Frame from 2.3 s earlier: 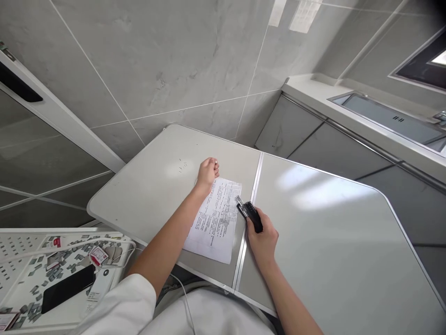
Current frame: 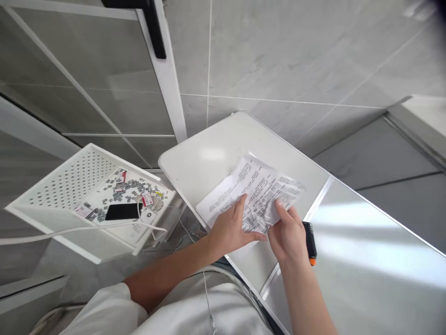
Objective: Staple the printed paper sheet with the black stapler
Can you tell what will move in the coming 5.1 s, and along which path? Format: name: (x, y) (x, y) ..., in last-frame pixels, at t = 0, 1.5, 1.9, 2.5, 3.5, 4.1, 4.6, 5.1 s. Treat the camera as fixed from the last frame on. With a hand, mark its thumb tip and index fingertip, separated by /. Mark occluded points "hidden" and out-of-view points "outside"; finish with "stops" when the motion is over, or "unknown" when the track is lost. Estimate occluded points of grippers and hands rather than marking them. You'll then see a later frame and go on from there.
worn printed paper sheet: (252, 194) outside (103, 205) (113, 209) (102, 200) stops
left hand: (267, 239)/(248, 194) (14, 202)/(20, 210) (93, 191)/(87, 194) (125, 187)/(126, 185) (136, 182)/(132, 183) (137, 184)/(136, 184) (139, 189)/(142, 187) (139, 188)/(142, 186)
right hand: (279, 200)/(272, 191) (252, 223)/(246, 217) (250, 220)/(246, 217) (252, 221)/(249, 220) stops

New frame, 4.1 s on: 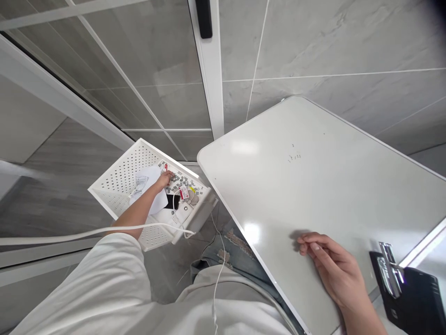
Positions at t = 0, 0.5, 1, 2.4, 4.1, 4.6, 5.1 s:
small strip of staples: hidden hidden hidden (266, 227) (282, 175) stops
left hand: (175, 177)/(174, 176) (176, 181)/(179, 179) (177, 180)/(179, 179) (269, 221)/(271, 223) unknown
right hand: (313, 243)/(306, 241) (313, 243)/(305, 241) (313, 244)/(305, 241) (311, 246)/(303, 243) (312, 248)/(303, 247) stops

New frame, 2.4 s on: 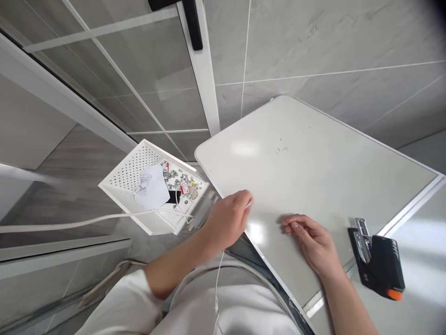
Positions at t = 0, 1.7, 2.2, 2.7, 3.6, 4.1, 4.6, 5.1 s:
smooth printed paper sheet: hidden hidden hidden (208, 215) (204, 222) (210, 233) (229, 265) (295, 227)
small strip of staples: (249, 204) (270, 165) stops
right hand: (292, 223)/(287, 222) (292, 223)/(286, 224) (293, 223)/(285, 227) (293, 223)/(285, 227) (289, 226)/(284, 230) (290, 225)/(283, 230) (293, 293)/(264, 235) (354, 207)/(351, 197)

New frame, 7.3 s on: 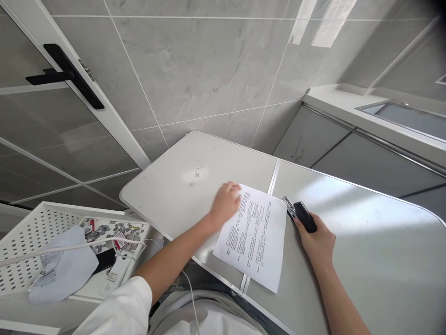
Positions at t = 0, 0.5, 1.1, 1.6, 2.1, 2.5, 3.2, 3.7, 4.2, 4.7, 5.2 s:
black stapler with orange button: (302, 216) (308, 215) (311, 216) (309, 215) (333, 219) (319, 216) (279, 209) (270, 212) (271, 211) (270, 223) (262, 221)
smooth printed paper sheet: (254, 234) (252, 232) (252, 232) (260, 240) (259, 247) (250, 240) (259, 243) stops
small strip of staples: (192, 184) hidden hidden hidden hidden hidden (259, 192) (258, 202) hidden hidden hidden
small strip of staples: (197, 175) (197, 175) (197, 175) (197, 175) (197, 175) (197, 175) (197, 175) (197, 175) (197, 175) (197, 175) (208, 175)
left hand: (240, 196)/(241, 189) (198, 188)/(203, 185) (200, 190)/(208, 186) (261, 250)/(262, 226) (264, 239)/(263, 220) (254, 239)/(270, 233) (249, 185)/(254, 182) (257, 204)/(260, 203) (253, 202)/(256, 205) (262, 215)/(257, 216) (206, 173)/(200, 169)
right hand: (297, 218)/(302, 213) (304, 217)/(310, 215) (307, 217)/(311, 216) (306, 219)/(310, 216) (327, 221)/(333, 221) (314, 219)/(320, 216) (278, 214)/(280, 206) (270, 217)/(270, 209) (272, 217)/(271, 209) (268, 227)/(269, 219) (259, 225)/(261, 218)

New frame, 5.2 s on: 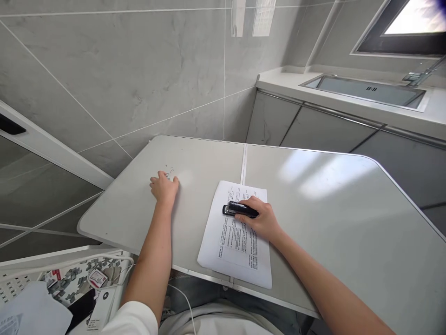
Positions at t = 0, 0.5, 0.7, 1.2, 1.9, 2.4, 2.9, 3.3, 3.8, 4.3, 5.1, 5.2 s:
black stapler with orange button: (240, 209) (240, 210) (240, 209) (242, 206) (245, 204) (245, 202) (247, 204) (247, 205) (244, 203) (247, 195) (256, 194) (252, 203)
smooth printed paper sheet: (237, 234) (237, 234) (237, 234) (237, 234) (250, 220) (242, 221) (246, 224) stops
small strip of staples: (179, 177) (190, 175) (199, 168) (205, 165) stops
left hand: (177, 177)/(170, 175) (191, 176)/(191, 177) (203, 169)/(202, 170) (206, 168)/(204, 167) (224, 207)/(229, 198) (227, 210)/(232, 198) (233, 211)/(230, 203) (234, 212)/(228, 202) (233, 212)/(229, 202) (221, 174)/(235, 183) (223, 180)/(227, 179) (223, 178)/(226, 178)
right hand: (236, 214)/(237, 207) (236, 214)/(236, 208) (235, 215)/(236, 207) (237, 213)/(238, 203) (241, 209)/(241, 200) (242, 207)/(243, 198) (260, 203)/(252, 192) (263, 206)/(255, 194) (252, 209)/(245, 194) (255, 201)/(243, 194) (257, 200)/(253, 192) (252, 207)/(250, 199)

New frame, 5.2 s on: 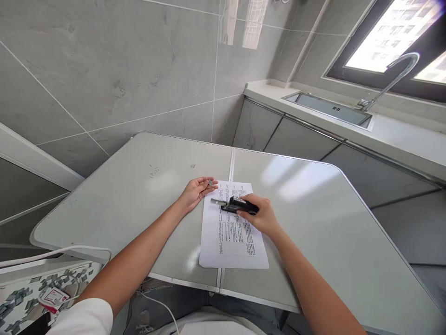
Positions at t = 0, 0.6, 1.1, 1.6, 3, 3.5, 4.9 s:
black stapler with orange button: (240, 206) (233, 216) (233, 216) (233, 216) (238, 216) (241, 204) (246, 217)
small strip of staples: (210, 182) (223, 191) (238, 201) (270, 192) (269, 178) stops
left hand: (211, 181)/(214, 180) (224, 213)/(226, 208) (222, 210)/(230, 193) (202, 179)/(200, 169) (215, 185)/(215, 184) (222, 197)/(223, 197) (230, 220)/(227, 210)
right hand: (239, 210)/(237, 202) (228, 217)/(221, 213) (246, 208)/(239, 206) (267, 190)/(264, 192) (235, 221)/(232, 208) (237, 208)/(235, 203) (233, 221)/(230, 214)

